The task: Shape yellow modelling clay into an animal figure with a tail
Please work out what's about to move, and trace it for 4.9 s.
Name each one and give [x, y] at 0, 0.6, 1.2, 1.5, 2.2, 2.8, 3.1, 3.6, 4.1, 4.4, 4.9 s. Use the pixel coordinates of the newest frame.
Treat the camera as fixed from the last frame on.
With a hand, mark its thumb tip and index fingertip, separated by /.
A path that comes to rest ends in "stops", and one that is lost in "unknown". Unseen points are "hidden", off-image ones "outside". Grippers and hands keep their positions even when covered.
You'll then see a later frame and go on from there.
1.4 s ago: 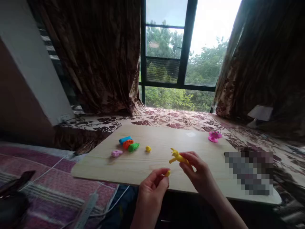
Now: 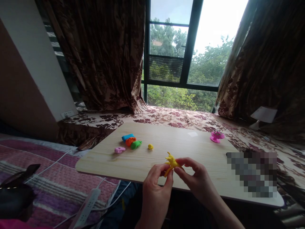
yellow clay animal figure: [173, 163] [181, 152] [182, 153] [184, 155] [186, 154] [182, 165] [183, 167] [183, 168] [183, 168] [185, 171] [185, 174]
left hand: [172, 172]/[171, 167] [160, 173]/[163, 168] [160, 174]/[164, 171] [160, 175]/[164, 172] [159, 168]/[161, 163] [172, 170]/[173, 152] [173, 170]/[177, 162] [175, 170]/[176, 164] [176, 170]/[174, 160] [169, 175]/[180, 161] [175, 175]/[181, 171]
right hand: [178, 167]/[177, 162] [183, 154]/[182, 151] [182, 155]/[181, 150] [195, 151]/[192, 148] [191, 155]/[185, 152] [193, 168]/[186, 162] [193, 171]/[187, 165] [190, 175]/[185, 166] [190, 174]/[185, 165] [193, 177]/[186, 167] [194, 180]/[186, 168]

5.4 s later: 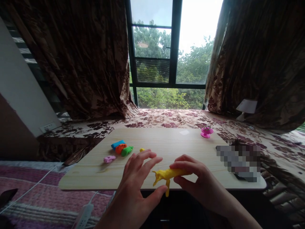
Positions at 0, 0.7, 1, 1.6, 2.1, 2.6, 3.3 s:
yellow clay animal figure: [170, 174] [163, 168] [161, 170] [167, 179] [166, 179] [167, 181] [167, 177]
left hand: [159, 183]/[162, 162] [160, 178]/[158, 168] [163, 177]/[157, 168] [168, 181]/[159, 169] [168, 182]/[160, 169] [166, 182]/[160, 169] [169, 187]/[163, 172]
right hand: [178, 179]/[171, 168] [166, 181]/[166, 166] [170, 182]/[165, 168] [173, 180]/[162, 168] [175, 178]/[167, 170] [178, 186]/[169, 168] [177, 174]/[173, 165]

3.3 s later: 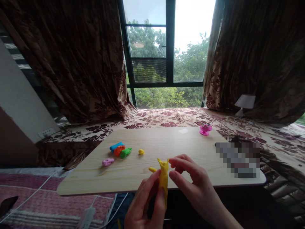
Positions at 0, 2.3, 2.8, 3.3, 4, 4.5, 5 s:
yellow clay animal figure: [163, 178] hidden [170, 191] [168, 192] [157, 179] [165, 179] [161, 179]
right hand: [173, 174]/[169, 166] [183, 192]/[166, 171] [177, 198]/[167, 186] [180, 197]/[168, 183] [167, 191]/[160, 170] [168, 194]/[166, 167] [165, 195]/[162, 168]

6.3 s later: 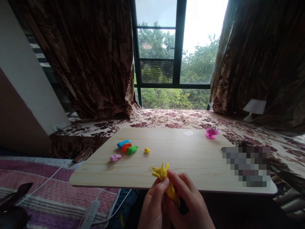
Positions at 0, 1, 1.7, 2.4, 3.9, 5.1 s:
yellow clay animal figure: [168, 183] [181, 171] [174, 181] [177, 181] [179, 191] [177, 189]
left hand: [170, 179]/[174, 173] [165, 188]/[165, 179] [165, 184]/[164, 181] [167, 185]/[167, 179] [171, 191]/[173, 200] [172, 193]/[172, 189]
right hand: [173, 197]/[170, 171] [189, 178]/[179, 164] [183, 195]/[175, 175] [182, 181]/[174, 174] [187, 190]/[177, 180] [185, 189]/[175, 180]

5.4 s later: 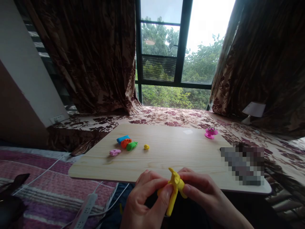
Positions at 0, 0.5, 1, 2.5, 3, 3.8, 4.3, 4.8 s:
yellow clay animal figure: [176, 184] [178, 180] [179, 180] [184, 178] [186, 177] [180, 153] [180, 154] [178, 151]
left hand: [172, 187]/[174, 187] [170, 189]/[171, 179] [169, 190]/[172, 181] [166, 190]/[170, 181] [165, 189]/[169, 182] [155, 181]/[157, 173] stops
right hand: [184, 187]/[173, 181] [187, 183]/[177, 174] [188, 184]/[177, 174] [191, 181]/[183, 171] [192, 181]/[185, 172] [182, 154]/[180, 151] [185, 156]/[183, 151] [186, 156]/[184, 152]

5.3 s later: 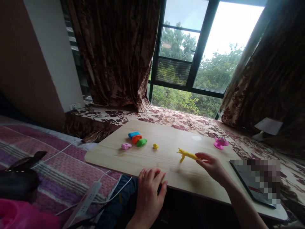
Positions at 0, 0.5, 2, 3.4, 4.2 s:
yellow clay lump: [155, 146] [155, 146] [185, 182] [189, 184] [169, 156]
left hand: [163, 181]/[167, 174] [163, 181]/[167, 174] [193, 181]/[192, 178] [187, 178]/[190, 181] [172, 158]/[171, 154]
right hand: [197, 159]/[195, 156] [194, 160]/[191, 157] [196, 191]/[192, 175] [196, 192]/[192, 179] [206, 171]/[203, 169]

